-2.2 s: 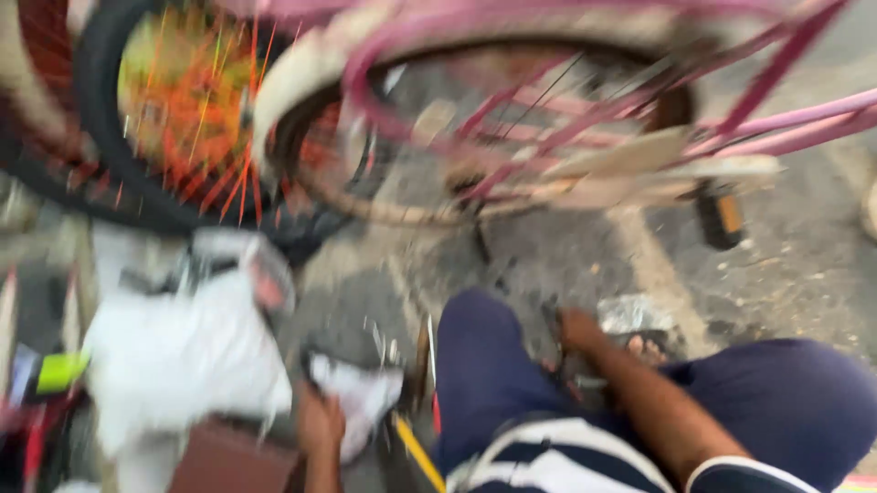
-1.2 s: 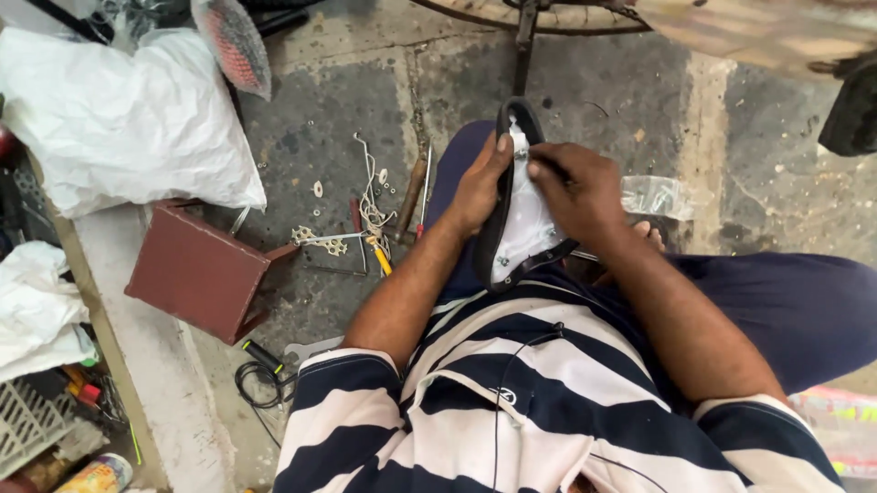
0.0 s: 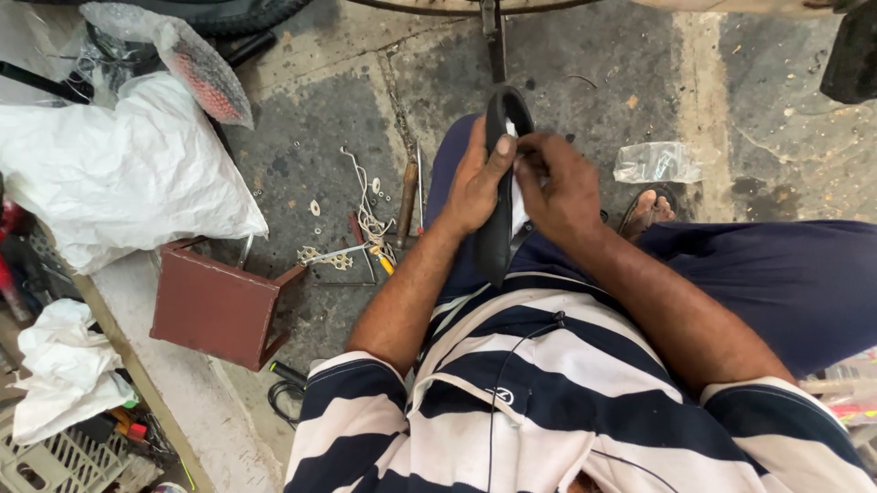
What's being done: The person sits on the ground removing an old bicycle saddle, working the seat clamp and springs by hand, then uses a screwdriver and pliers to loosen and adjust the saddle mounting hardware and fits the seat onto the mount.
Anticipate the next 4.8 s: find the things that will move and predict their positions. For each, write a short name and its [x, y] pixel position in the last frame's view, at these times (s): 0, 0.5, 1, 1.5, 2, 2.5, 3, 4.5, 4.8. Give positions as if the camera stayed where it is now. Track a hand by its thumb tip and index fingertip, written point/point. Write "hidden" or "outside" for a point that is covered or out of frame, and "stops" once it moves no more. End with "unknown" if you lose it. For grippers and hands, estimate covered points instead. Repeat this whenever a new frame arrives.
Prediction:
black bicycle saddle with white underside: [504, 192] [503, 183] [499, 186] [495, 178] [487, 169] [489, 168] [477, 154] [439, 206] [477, 191]
saddle spring and rail assembly with clamp: hidden hidden hidden hidden hidden hidden [570, 187] [570, 187] [583, 172]
left hand: [504, 142]/[502, 108] [507, 151]/[498, 107] [509, 162]/[489, 107] [450, 139]/[446, 105] [481, 172]/[470, 104] [479, 178]/[472, 102] [432, 157]/[427, 98] [351, 169]/[389, 137] [390, 153]/[431, 127]
right hand: [518, 163]/[520, 146] [519, 162]/[538, 123] [515, 156]/[521, 123] [554, 150]/[556, 132] [518, 177]/[518, 159] [521, 167]/[522, 152] [496, 211]/[499, 198] [561, 177]/[586, 152] [564, 181]/[584, 140]

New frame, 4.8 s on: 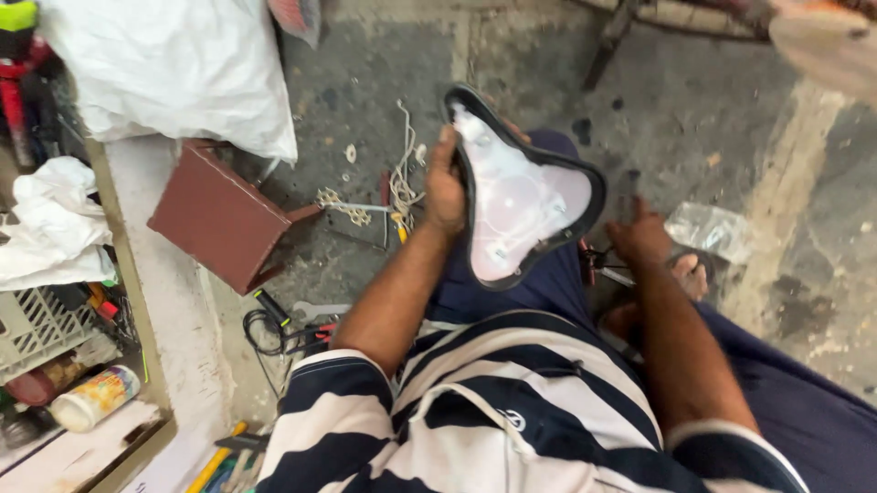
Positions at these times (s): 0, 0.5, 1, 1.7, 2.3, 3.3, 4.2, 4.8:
black bicycle saddle with white underside: [518, 199] [537, 192] [527, 195] [530, 195] [532, 192] [533, 178] [521, 185] [541, 178]
saddle spring and rail assembly with clamp: [626, 212] [594, 229] [572, 226] [527, 204] [532, 193] [523, 185] [515, 184] [525, 176]
left hand: [445, 128]/[495, 115] [508, 137]/[534, 104] [498, 142]/[537, 117] [511, 153]/[522, 134] [504, 137]/[496, 123] [522, 252]/[497, 160] [505, 258]/[490, 160] [526, 232]/[531, 183]
right hand: [602, 214]/[639, 179] [586, 259]/[592, 176] [569, 257]/[564, 178] [557, 230]/[570, 173] [574, 249]/[586, 196] [563, 234]/[612, 162] [553, 224]/[594, 163] [563, 223]/[592, 164]

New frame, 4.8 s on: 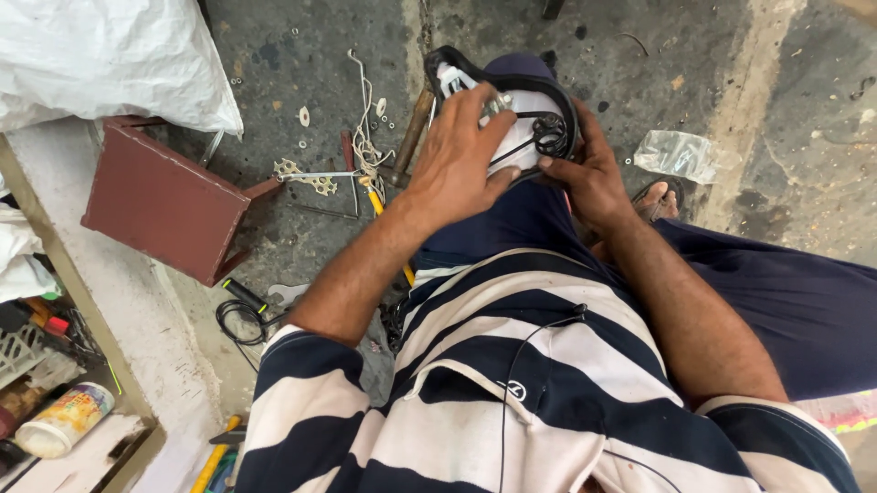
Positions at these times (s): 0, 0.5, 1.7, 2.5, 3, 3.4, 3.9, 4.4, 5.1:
black bicycle saddle with white underside: [514, 120] [545, 120] [623, 144] stops
saddle spring and rail assembly with clamp: [504, 115] [491, 66] [541, 110] [639, 21] [562, 42] [528, 63] [535, 157] [502, 157] [516, 161]
long red-handled screwdriver: [429, 122] [429, 122] [429, 122] [429, 122] [407, 134] [567, 92] [622, 133] [656, 221] [653, 192]
left hand: [509, 177]/[509, 124] [494, 125]/[495, 107] [520, 144]/[515, 73] [436, 147]/[437, 152] [413, 137]/[397, 132] [534, 152]/[525, 129] [537, 166]/[546, 131] [475, 147]/[515, 114] [480, 123]/[541, 130]
right hand: [544, 164]/[565, 99] [601, 142]/[628, 75] [609, 87]/[581, 53] [660, 40]/outside [717, 9]/[602, 16] [560, 77]/[556, 40] [577, 101]/[551, 111] [638, 224]/[634, 203] [703, 226]/[695, 192]

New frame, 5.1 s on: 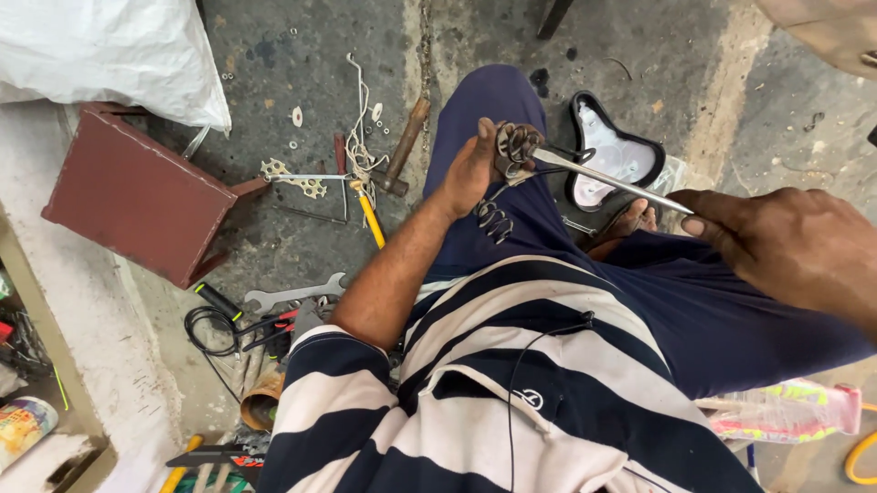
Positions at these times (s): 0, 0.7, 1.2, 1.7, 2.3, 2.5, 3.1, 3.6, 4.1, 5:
saddle spring and rail assembly with clamp: [514, 167] [519, 170] [518, 161] [510, 157] [500, 132] [514, 148] [523, 138] [528, 129] [521, 138] [535, 140]
long red-handled screwdriver: [651, 197] [626, 204] [604, 210] [574, 206] [551, 179] [600, 196] [723, 179] [659, 225] [649, 234] [653, 208]
left hand: [483, 127]/[537, 139] [502, 134]/[536, 145] [493, 125]/[537, 143] [480, 117]/[531, 137] [456, 95]/[513, 119] [477, 107]/[531, 120] [510, 121]/[525, 99] [513, 104]/[533, 91] [519, 111]/[529, 112] [543, 111]/[552, 110]
right hand: [694, 233]/[684, 201] [662, 233]/[654, 199] [621, 244]/[623, 214] [594, 244]/[588, 211] [566, 223]/[569, 189] [620, 230]/[617, 198] [772, 225]/[752, 190] [729, 275]/[701, 228] [711, 271]/[685, 219] [709, 255]/[682, 212]

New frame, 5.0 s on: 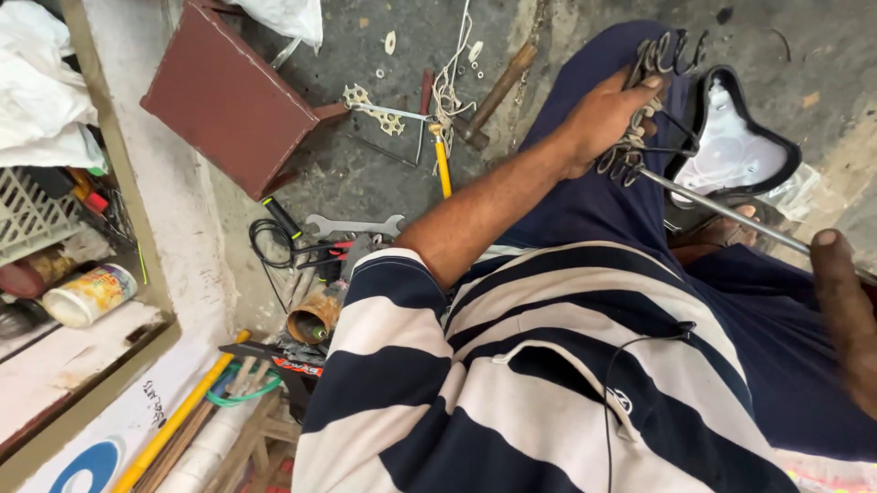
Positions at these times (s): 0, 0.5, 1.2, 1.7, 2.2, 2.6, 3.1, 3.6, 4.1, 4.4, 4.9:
saddle spring and rail assembly with clamp: [644, 120] [622, 104] [473, 103] [499, 121] [499, 121] [499, 121] [499, 121] [499, 121] [498, 104] [547, 40] [580, 60]
long red-handled screwdriver: [761, 227] hidden hidden hidden hidden hidden hidden hidden hidden [608, 150] [608, 150]
grey rag: [356, 257] [356, 257] [356, 257] [356, 257] [356, 257] [360, 286] [357, 283] [382, 281] stops
left hand: [660, 85]/[670, 86] [642, 69]/[641, 73] [471, 65]/[476, 65] [476, 122]/[465, 116] [371, 158]/[366, 164] [431, 233]/[426, 228] [407, 254]/[398, 254] [478, 136]/[472, 135] [496, 115]/[483, 82] [528, 45]/[515, 12] [545, 87]/[521, 54]
right hand: [809, 294]/[795, 240] [813, 302]/[819, 249] [657, 195]/[665, 166] [649, 183]/[649, 147] [745, 162]/[747, 149] [729, 154]/[743, 143] [732, 150]/[736, 141] [706, 181]/[714, 152] [746, 170]/[766, 142] [706, 132]/[729, 108] [581, 207]/[572, 197]

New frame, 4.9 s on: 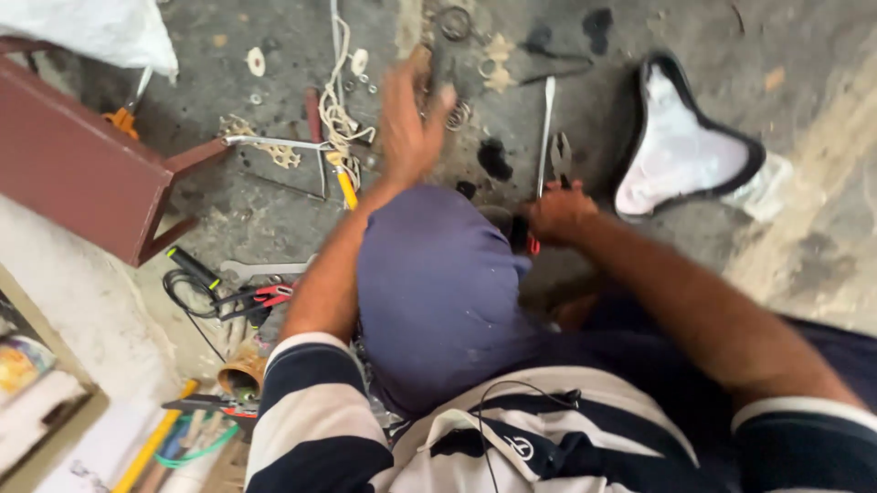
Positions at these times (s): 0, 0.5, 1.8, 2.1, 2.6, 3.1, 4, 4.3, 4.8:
saddle spring and rail assembly with clamp: [486, 66] [489, 73] [444, 115] [452, 114] [443, 115] [452, 118] [463, 91] [458, 88] [467, 102]
long red-handled screwdriver: [543, 164] [550, 149] [545, 176] [542, 169] [523, 167] [496, 161] [543, 165] [560, 185] [532, 153]
left hand: [459, 97]/[426, 60] [487, 121]/[469, 93] [416, 62]/[452, 88] [432, 64]/[464, 92] [420, 88]/[429, 73] [456, 127]/[433, 111] [465, 91]/[436, 58] [456, 88]/[438, 56] [462, 85]/[445, 58]
right hand: [525, 226]/[517, 213] [551, 222]/[548, 201] [613, 236]/[604, 190] [606, 231]/[587, 183] [576, 213]/[570, 166] [552, 204]/[539, 164] [611, 222]/[595, 173] [618, 238]/[614, 193] [561, 206]/[570, 178]

